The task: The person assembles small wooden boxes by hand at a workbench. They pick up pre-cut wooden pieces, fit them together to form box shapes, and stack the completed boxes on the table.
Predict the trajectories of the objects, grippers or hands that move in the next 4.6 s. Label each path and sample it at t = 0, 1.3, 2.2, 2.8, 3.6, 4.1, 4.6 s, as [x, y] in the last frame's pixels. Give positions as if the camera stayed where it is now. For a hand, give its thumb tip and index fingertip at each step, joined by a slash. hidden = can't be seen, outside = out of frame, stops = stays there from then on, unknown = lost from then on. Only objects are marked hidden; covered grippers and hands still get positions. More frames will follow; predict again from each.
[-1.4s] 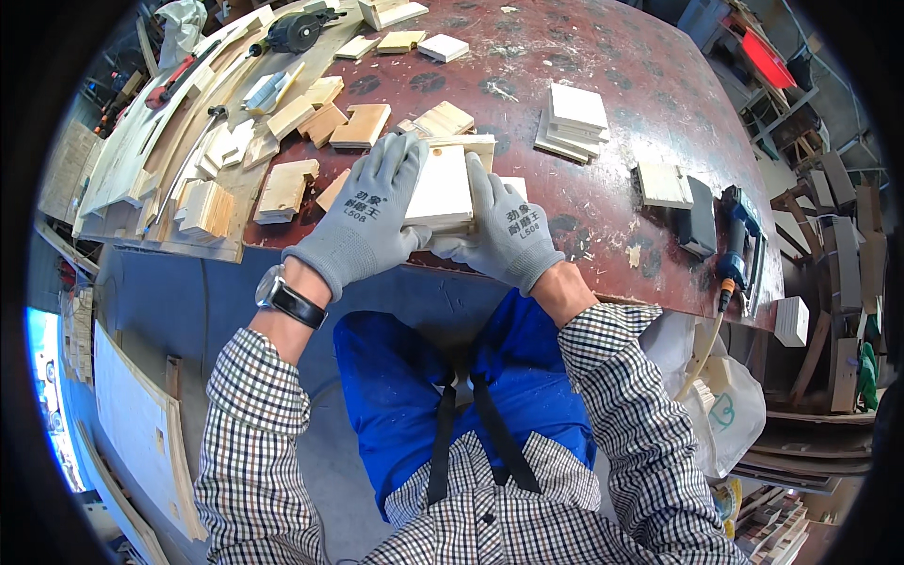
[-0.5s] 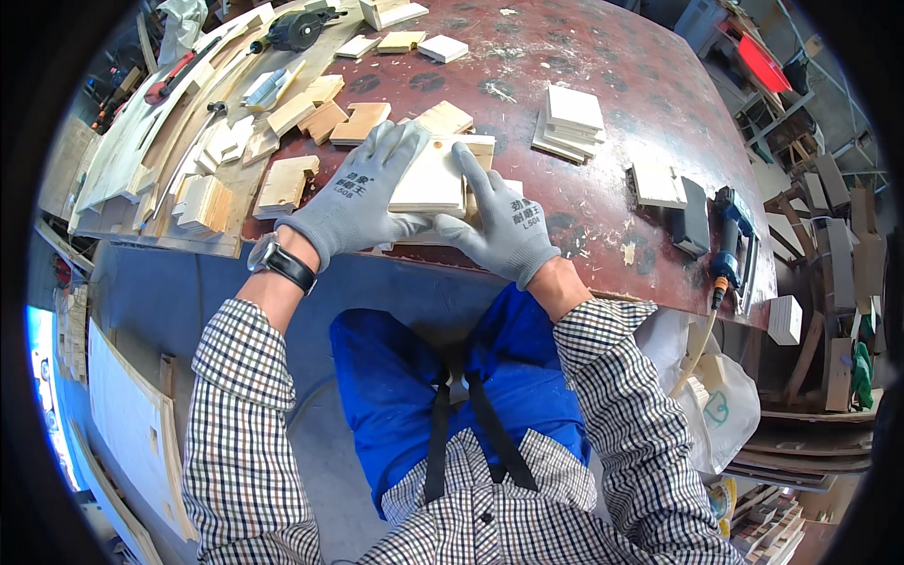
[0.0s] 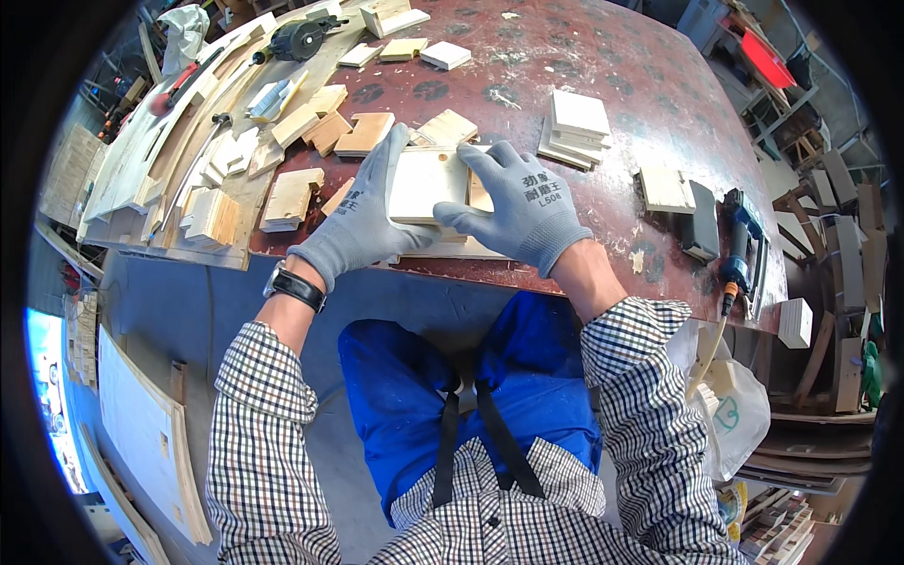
plywood square with a small knot: [429, 184] [581, 213] stops
left hand: [431, 238]/[396, 131] [441, 245]/[418, 151] [439, 251]/[396, 200] [440, 238]/[398, 201] [438, 223]/[399, 190] [437, 235]/[391, 196] [438, 247]/[396, 204]
right hand: [444, 209]/[470, 159] [586, 242]/[616, 203] [508, 250]/[542, 183] [463, 240]/[483, 199] [453, 238]/[491, 168] [445, 257]/[481, 182] [445, 256]/[482, 189]

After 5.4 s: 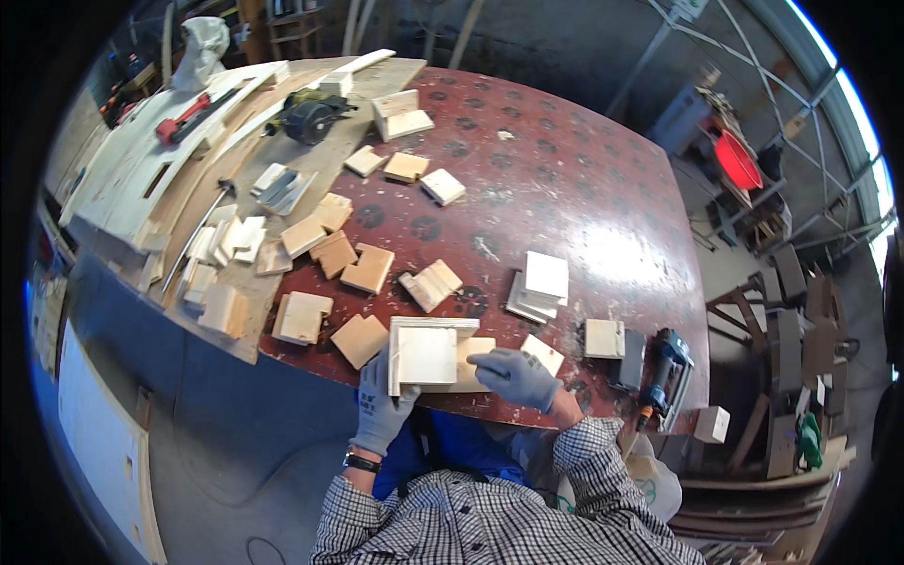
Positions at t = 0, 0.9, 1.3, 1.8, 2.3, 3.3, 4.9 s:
stack of plywood squares: [544, 280] [563, 265] [533, 278] [548, 273] [558, 375] [562, 401] [432, 405]
left hand: [421, 385]/[396, 350] [419, 384]/[394, 347] [418, 382]/[391, 343] [419, 379]/[389, 340] [408, 380]/[381, 342] [332, 461]/[319, 440] [373, 425]/[398, 389]
right hand: [483, 370]/[483, 335] [546, 278]/[575, 253] [518, 300]/[553, 261] [532, 294]/[565, 256] [583, 390]/[548, 346] [595, 439]/[550, 357] [433, 488]/[472, 392]

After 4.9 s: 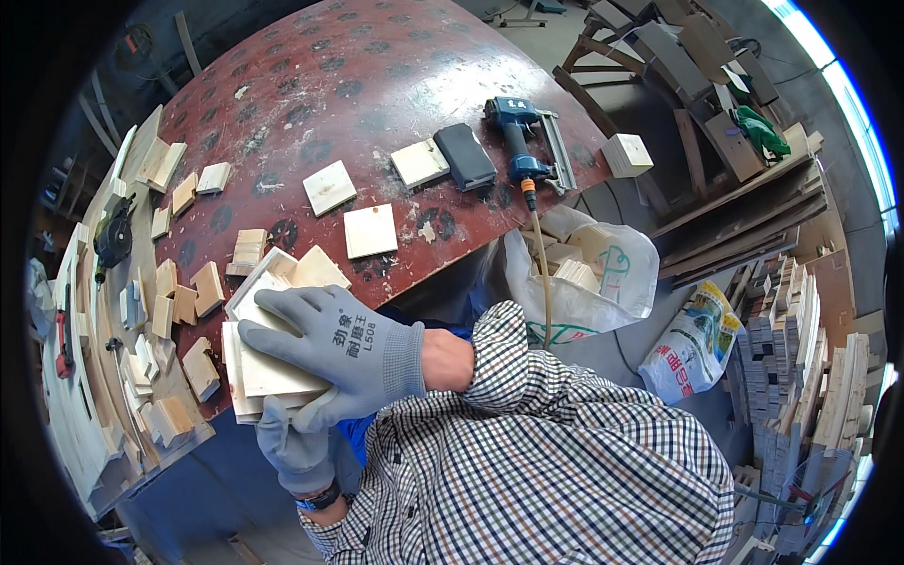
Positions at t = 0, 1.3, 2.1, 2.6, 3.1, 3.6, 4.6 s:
stack of plywood squares: [271, 353] [272, 365] [286, 384] [291, 377] [288, 384] [292, 401] [315, 400]
pale plywood square: [282, 346] [281, 357] [310, 324] [308, 372] [310, 365] [311, 385] [340, 390]
left hand: [257, 406]/[267, 360] [260, 410]/[282, 364] [312, 424]/[271, 339] [248, 411]/[298, 341] [273, 408]/[252, 336] [304, 432]/[266, 346] [344, 437]/[279, 345]
right hand: [303, 426]/[252, 321] [309, 431]/[258, 325] [339, 394]/[292, 291] [341, 434]/[271, 339] [340, 423]/[267, 342] [365, 457]/[270, 350] [357, 438]/[281, 341]

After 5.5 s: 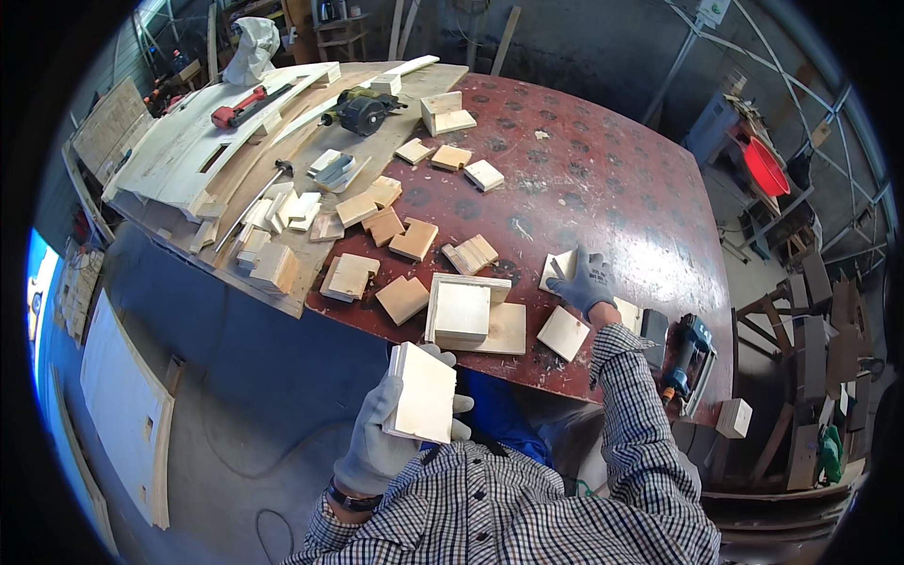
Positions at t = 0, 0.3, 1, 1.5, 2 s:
stack of plywood squares: [421, 393] [393, 397] [478, 407] [470, 409] [475, 419]
left hand: [382, 374]/[436, 350] [371, 391]/[401, 354] [479, 411]/[479, 356] [469, 410]/[477, 357] [458, 415]/[484, 365]
right hand: [553, 283]/[585, 245] [550, 275]/[572, 243] [479, 454]/[491, 359] [474, 457]/[478, 363] [477, 455]/[484, 370]

